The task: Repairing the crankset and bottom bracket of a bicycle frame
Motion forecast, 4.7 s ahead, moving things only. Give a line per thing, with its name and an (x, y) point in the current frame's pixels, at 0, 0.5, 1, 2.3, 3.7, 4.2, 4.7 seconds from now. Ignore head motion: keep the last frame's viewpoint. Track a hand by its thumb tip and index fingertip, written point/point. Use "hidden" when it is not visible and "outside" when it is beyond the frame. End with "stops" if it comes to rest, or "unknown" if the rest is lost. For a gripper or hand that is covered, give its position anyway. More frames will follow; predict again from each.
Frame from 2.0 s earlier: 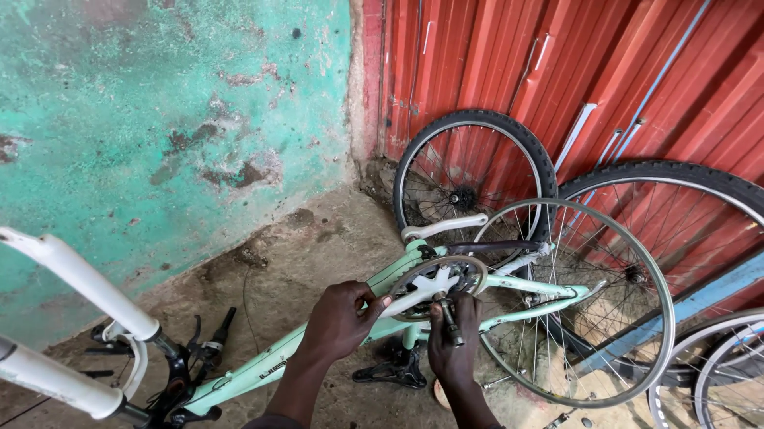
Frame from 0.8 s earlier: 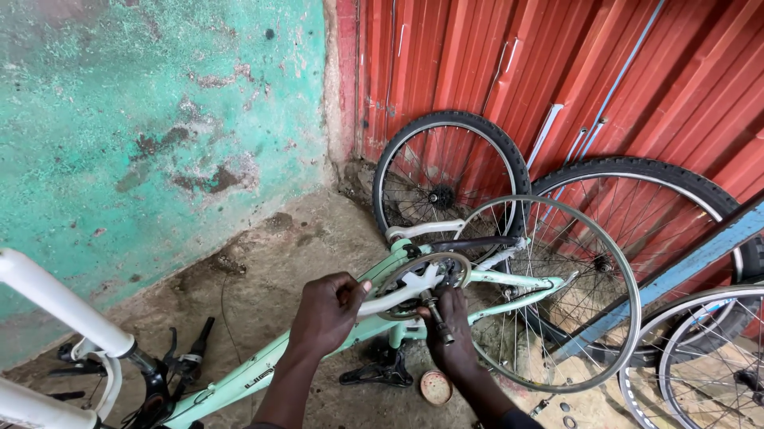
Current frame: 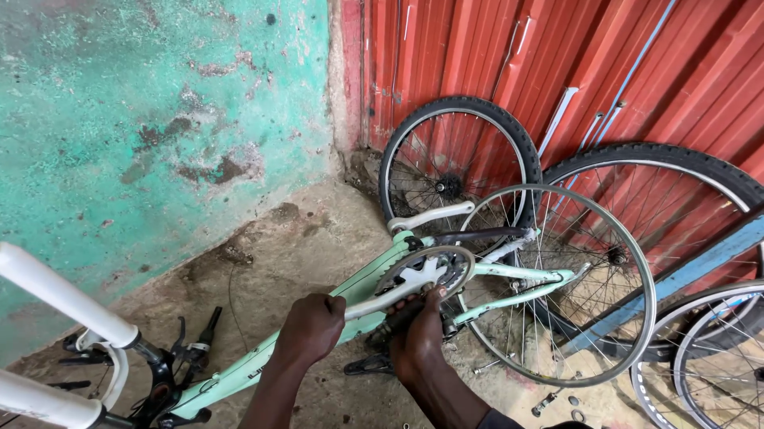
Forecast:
socket wrench with dark handle: (434, 313) (452, 318) (449, 311) (438, 317) (440, 310) (439, 314) (437, 316)
left hand: (338, 299)/(336, 332) (347, 278)/(350, 299) (407, 234)/(399, 254) (354, 337)/(348, 349) (341, 293)/(333, 310) (339, 320)/(348, 345) (369, 330)/(373, 343)
right hand: (441, 290)/(415, 300) (440, 305)/(433, 303) (429, 303)/(446, 285) (436, 293)/(414, 297) (425, 307)/(477, 254) (426, 305)/(473, 260) (425, 301)/(440, 306)

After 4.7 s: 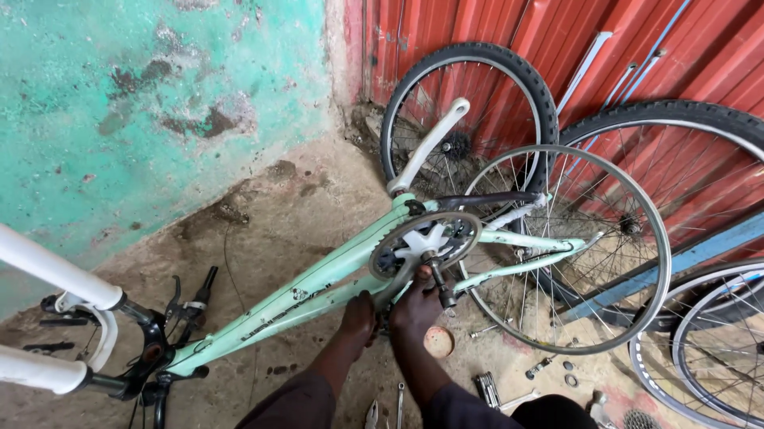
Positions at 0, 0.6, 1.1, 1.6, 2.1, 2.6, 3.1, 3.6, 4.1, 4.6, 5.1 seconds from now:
socket wrench with dark handle: (438, 280) (439, 280) (437, 286) (443, 274) (444, 273) (440, 268) (438, 279) (434, 279) (446, 283) (454, 280) (444, 274)
left hand: (366, 290)/(370, 303) (362, 290)/(371, 311) (328, 245)/(330, 289) (334, 230)/(334, 265) (384, 262)/(353, 283) (382, 272)/(348, 292) (396, 286)/(395, 281) (393, 288)/(380, 307) (395, 283)/(374, 299) (378, 264)/(339, 279) (383, 254)/(348, 267)
right hand: (426, 265)/(441, 269) (427, 270)/(431, 268) (434, 281)/(457, 274) (440, 272)/(481, 244) (441, 269)/(476, 212) (443, 262)/(474, 189) (427, 269)/(450, 256) (420, 274)/(434, 277) (441, 265)/(411, 281) (446, 274)/(473, 263) (443, 270)/(471, 237)

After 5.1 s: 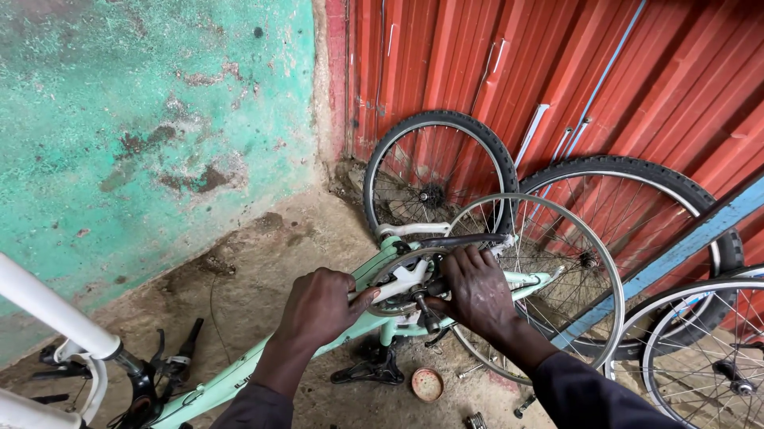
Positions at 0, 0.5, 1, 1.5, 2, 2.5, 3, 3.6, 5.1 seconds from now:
left hand: (374, 289)/(344, 303) (374, 295)/(346, 307) (375, 297)/(350, 310) (374, 294)/(345, 314) (363, 307)/(338, 323) (369, 319)/(355, 334) (384, 332)/(385, 323) (383, 327)/(380, 334) (371, 310)/(337, 334)
right hand: (426, 303)/(448, 272) (429, 289)/(450, 241) (433, 291)/(434, 231) (439, 291)/(444, 243) (426, 287)/(437, 231) (425, 292)/(462, 251) (438, 277)/(457, 262) (409, 300)/(441, 277) (407, 297)/(424, 293)

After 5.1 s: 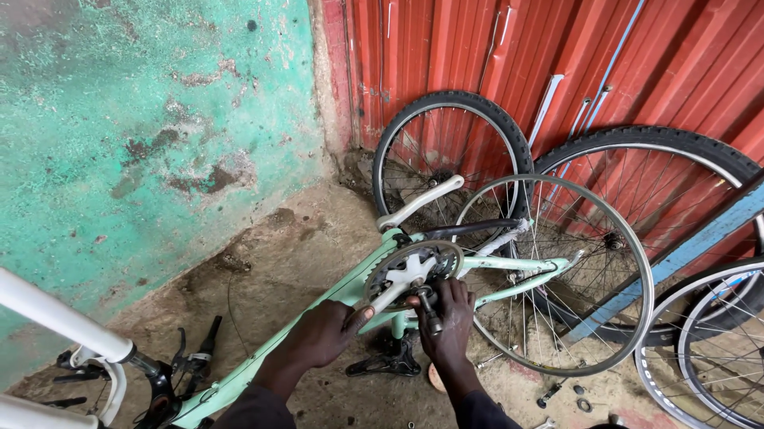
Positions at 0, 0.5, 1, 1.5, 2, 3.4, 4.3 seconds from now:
silver crankset with chainrings and crank arms: (412, 273) (415, 272) (413, 272) (422, 280) (423, 294) (419, 281) (413, 279)
left hand: (372, 312)/(338, 339) (375, 307)/(346, 338) (361, 305)/(368, 336) (376, 330)/(368, 330) (382, 332)/(382, 328) (356, 345)/(354, 339) (349, 294)/(330, 326)
right hand: (410, 298)/(429, 292) (442, 288)/(459, 282) (415, 296)/(455, 273) (430, 300)/(472, 269) (471, 256)/(452, 274) (415, 316)/(379, 328) (385, 315)/(363, 336)

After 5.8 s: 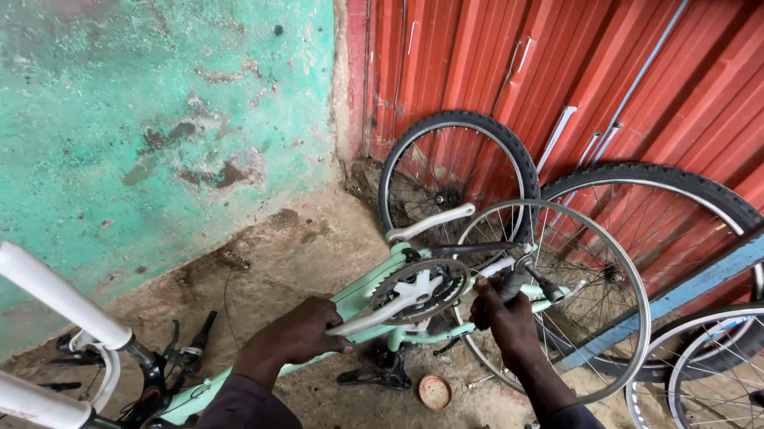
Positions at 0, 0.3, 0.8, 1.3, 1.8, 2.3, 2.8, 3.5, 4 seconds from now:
socket wrench with dark handle: (529, 274) (528, 278) (439, 334) (435, 324) (432, 322) (432, 317) (433, 316) (406, 401) hidden
left hand: (350, 352)/(333, 340) (362, 360)/(347, 348) (409, 354)/(395, 353) (420, 358)/(411, 349) (422, 360)/(414, 349) (422, 360)/(414, 348) (428, 359)/(419, 344) (361, 382)/(361, 394) (382, 366)/(389, 372)
right hand: (479, 281)/(474, 294) (477, 279)/(477, 291) (411, 319)/(413, 313) (414, 314)/(420, 308) (415, 311)/(419, 304) (413, 310)/(420, 304) (417, 311)/(424, 304) (419, 398)/(418, 392) unknown

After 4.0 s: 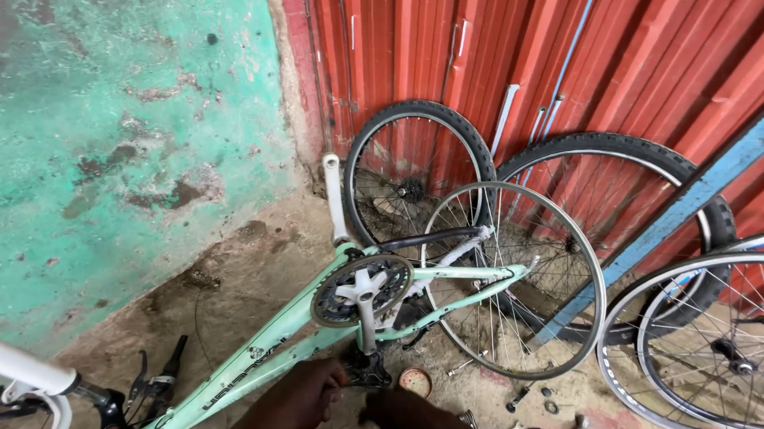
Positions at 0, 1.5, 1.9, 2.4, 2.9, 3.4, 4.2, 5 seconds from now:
left hand: (332, 384)/(340, 388) (356, 339)/(348, 346) (357, 338)/(342, 352) (356, 340)/(341, 351) (343, 358)/(336, 360) (336, 406)/(331, 395) (348, 382)/(336, 387) (348, 396)/(345, 379)

